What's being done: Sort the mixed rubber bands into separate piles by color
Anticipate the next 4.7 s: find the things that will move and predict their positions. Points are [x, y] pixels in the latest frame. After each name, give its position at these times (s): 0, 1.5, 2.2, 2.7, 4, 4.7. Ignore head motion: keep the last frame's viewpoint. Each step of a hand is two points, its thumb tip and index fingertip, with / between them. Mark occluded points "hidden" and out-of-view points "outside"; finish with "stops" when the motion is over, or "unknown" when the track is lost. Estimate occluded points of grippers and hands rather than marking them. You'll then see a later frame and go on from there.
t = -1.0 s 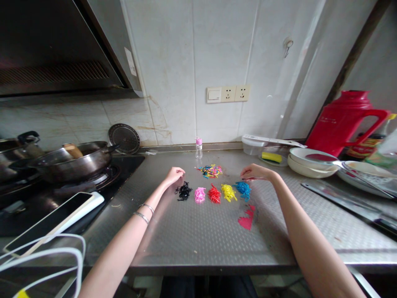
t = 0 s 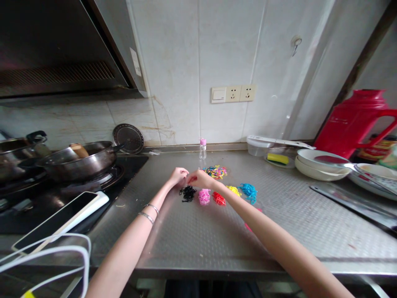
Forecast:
yellow rubber band: hidden hidden [210, 173] [230, 180] hidden hidden
left hand: [186, 175]/[189, 174] [195, 175]/[197, 174] [208, 176]/[209, 180] [229, 180]/[229, 182] [178, 171]/[179, 167] [182, 172]/[184, 170]
right hand: [193, 184]/[187, 185] [251, 171]/[248, 169] [251, 172]/[248, 171] [251, 172]/[247, 171] [250, 172]/[246, 172] [225, 176]/[222, 176]

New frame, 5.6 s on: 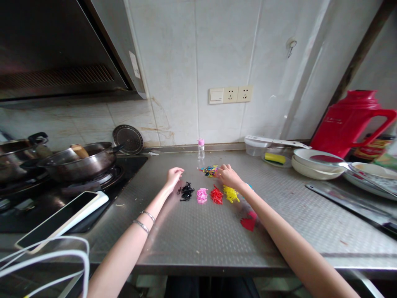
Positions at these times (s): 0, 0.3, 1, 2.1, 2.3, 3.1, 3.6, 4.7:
yellow rubber band: hidden hidden hidden [209, 170] [207, 169] [228, 186] hidden hidden
left hand: [181, 172]/[184, 172] [181, 172]/[184, 172] [194, 178]/[197, 176] [209, 170]/[210, 170] [207, 169]/[208, 169] [228, 188]/[229, 186] [202, 166]/[204, 166] [193, 166]/[196, 165]
right hand: [218, 175]/[217, 176] [218, 180]/[217, 182] [237, 170]/[235, 170] [240, 170]/[237, 171] [240, 170]/[237, 171] [240, 171]/[237, 172] [237, 170]/[235, 171] [229, 171]/[227, 172]

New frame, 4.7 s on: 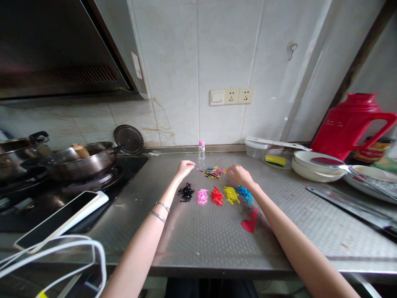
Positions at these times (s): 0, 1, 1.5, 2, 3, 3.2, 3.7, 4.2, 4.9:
yellow rubber band: [226, 173] [233, 185] hidden hidden hidden hidden hidden hidden hidden
red rubber band: hidden hidden [201, 170] [219, 180] hidden hidden hidden hidden hidden
yellow rubber band: hidden [227, 178] [227, 178] [227, 178] [228, 181] [230, 180] [230, 189] hidden hidden
left hand: [193, 167]/[196, 166] [195, 169]/[198, 168] [198, 171]/[201, 171] [219, 179]/[222, 180] [227, 180]/[226, 182] [229, 181]/[228, 184] [229, 189]/[228, 190] [207, 173]/[203, 177] [188, 169]/[188, 174]
right hand: [229, 173]/[228, 174] [236, 187]/[233, 187] [239, 174]/[241, 179] [241, 173]/[242, 177] stops

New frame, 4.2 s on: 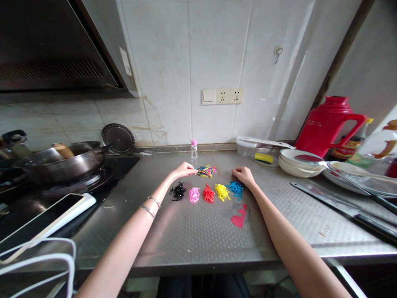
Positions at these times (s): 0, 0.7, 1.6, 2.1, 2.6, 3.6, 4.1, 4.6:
pink rubber band: hidden hidden hidden [208, 173] [205, 177] [196, 187] hidden hidden
left hand: [199, 172]/[195, 176] [180, 168]/[180, 174] [180, 169]/[180, 175] [180, 169]/[180, 175] [180, 169]/[180, 175] [180, 169]/[180, 176] [181, 170]/[180, 176] [183, 170]/[183, 175]
right hand: [234, 171]/[233, 175] [232, 171]/[232, 174] [212, 175]/[209, 174] [213, 176]/[209, 176] unknown

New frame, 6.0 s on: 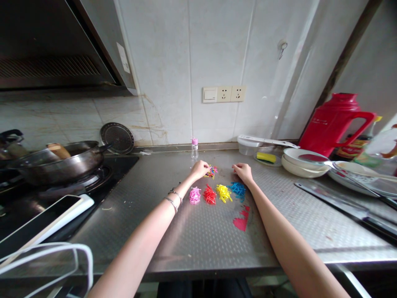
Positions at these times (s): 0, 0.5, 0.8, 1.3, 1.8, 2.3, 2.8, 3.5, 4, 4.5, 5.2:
pink rubber band: [210, 168] [200, 168] [193, 179] [194, 183] hidden hidden hidden hidden hidden hidden hidden
yellow rubber band: hidden hidden hidden hidden [213, 173] [215, 173] [221, 183] hidden hidden hidden hidden
yellow rubber band: hidden hidden hidden hidden hidden hidden hidden hidden [200, 173] [198, 171] [216, 182]
left hand: [210, 168]/[210, 171] [200, 169]/[200, 170] [193, 180]/[193, 181] [193, 183]/[194, 185] [191, 178]/[191, 180] [190, 177]/[190, 179] [189, 177]/[190, 179] [197, 176]/[199, 175] [198, 174]/[200, 175] [198, 172]/[199, 172] [216, 182]/[216, 182]
right hand: [234, 166]/[233, 170] [234, 166]/[233, 171] [234, 167]/[233, 171] [228, 168]/[226, 170] [217, 176]/[214, 176] [217, 176]/[215, 177] [224, 182]/[223, 183] [232, 166]/[233, 171] stops

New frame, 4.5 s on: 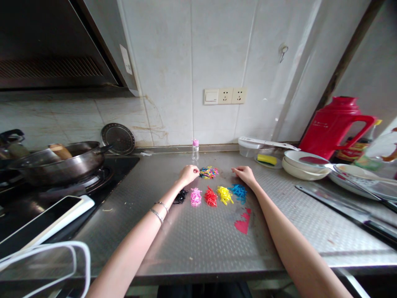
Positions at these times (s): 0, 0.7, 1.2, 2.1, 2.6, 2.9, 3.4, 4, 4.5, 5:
yellow rubber band: [199, 172] [218, 184] hidden hidden hidden hidden hidden hidden hidden hidden
yellow rubber band: hidden hidden hidden [206, 175] [215, 172] [219, 183] hidden hidden hidden hidden
red rubber band: hidden hidden hidden hidden hidden hidden [202, 178] [213, 182] hidden hidden
left hand: [199, 173]/[200, 173] [217, 184]/[217, 184] [182, 167]/[182, 170] [181, 171]/[180, 175] [181, 171]/[180, 174] [181, 172]/[181, 175] [202, 181]/[202, 180] [212, 182]/[213, 184] [217, 179]/[219, 181] [186, 169]/[188, 170]
right hand: [233, 169]/[233, 173] [232, 169]/[233, 174] [221, 174]/[218, 173] [210, 177]/[205, 174] [219, 175]/[214, 173] [224, 183]/[219, 185] [227, 176]/[224, 177] [228, 175]/[224, 176] [227, 175]/[224, 175] [217, 173]/[214, 171]

